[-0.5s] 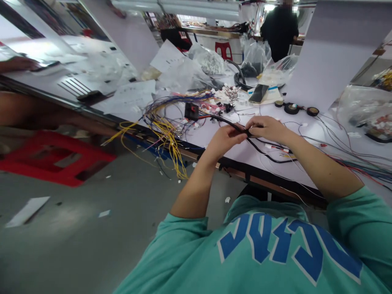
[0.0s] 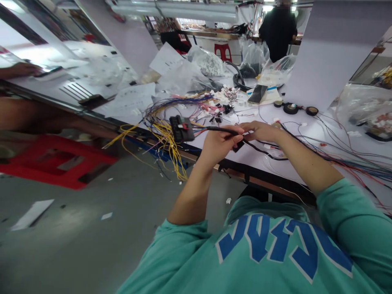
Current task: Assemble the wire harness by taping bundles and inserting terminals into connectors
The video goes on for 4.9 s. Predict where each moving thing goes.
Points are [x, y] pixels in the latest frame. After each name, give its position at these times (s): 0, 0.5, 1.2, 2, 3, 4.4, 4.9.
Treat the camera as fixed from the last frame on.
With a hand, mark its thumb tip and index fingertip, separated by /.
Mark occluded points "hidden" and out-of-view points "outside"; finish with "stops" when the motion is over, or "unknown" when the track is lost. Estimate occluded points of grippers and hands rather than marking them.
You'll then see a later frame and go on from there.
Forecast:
black electrical tape roll: [238, 145] [244, 154] [253, 148] [240, 159] [257, 156] [240, 162] [246, 156]
wire harness with black connector: [241, 137] [237, 137] [245, 148] [238, 145] [240, 149] [242, 153] [241, 147]
left hand: [241, 136]/[242, 134] [238, 133]/[236, 133] [245, 147]/[246, 149] [246, 146]/[240, 146] [244, 149]/[244, 150] [250, 149]/[245, 152] [248, 147]/[244, 149]
right hand: [242, 140]/[235, 139] [254, 150]/[240, 149] [249, 148]/[246, 148] [249, 154]/[244, 156] [250, 163]/[247, 155] [259, 161]/[258, 162] [275, 170]/[275, 174]

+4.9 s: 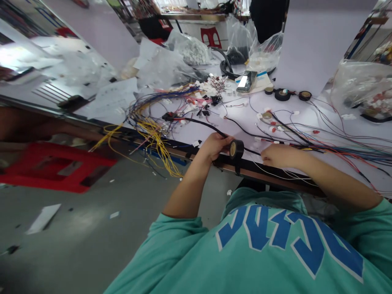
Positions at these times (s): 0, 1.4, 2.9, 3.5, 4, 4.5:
black electrical tape roll: [236, 149] [236, 149] [241, 153] [239, 150] [236, 137] [237, 133]
right hand: [267, 161]/[267, 164] [244, 146]/[241, 147] [252, 158]/[250, 154] [255, 150]/[247, 145] [253, 145]/[247, 143] [250, 143]/[247, 146]

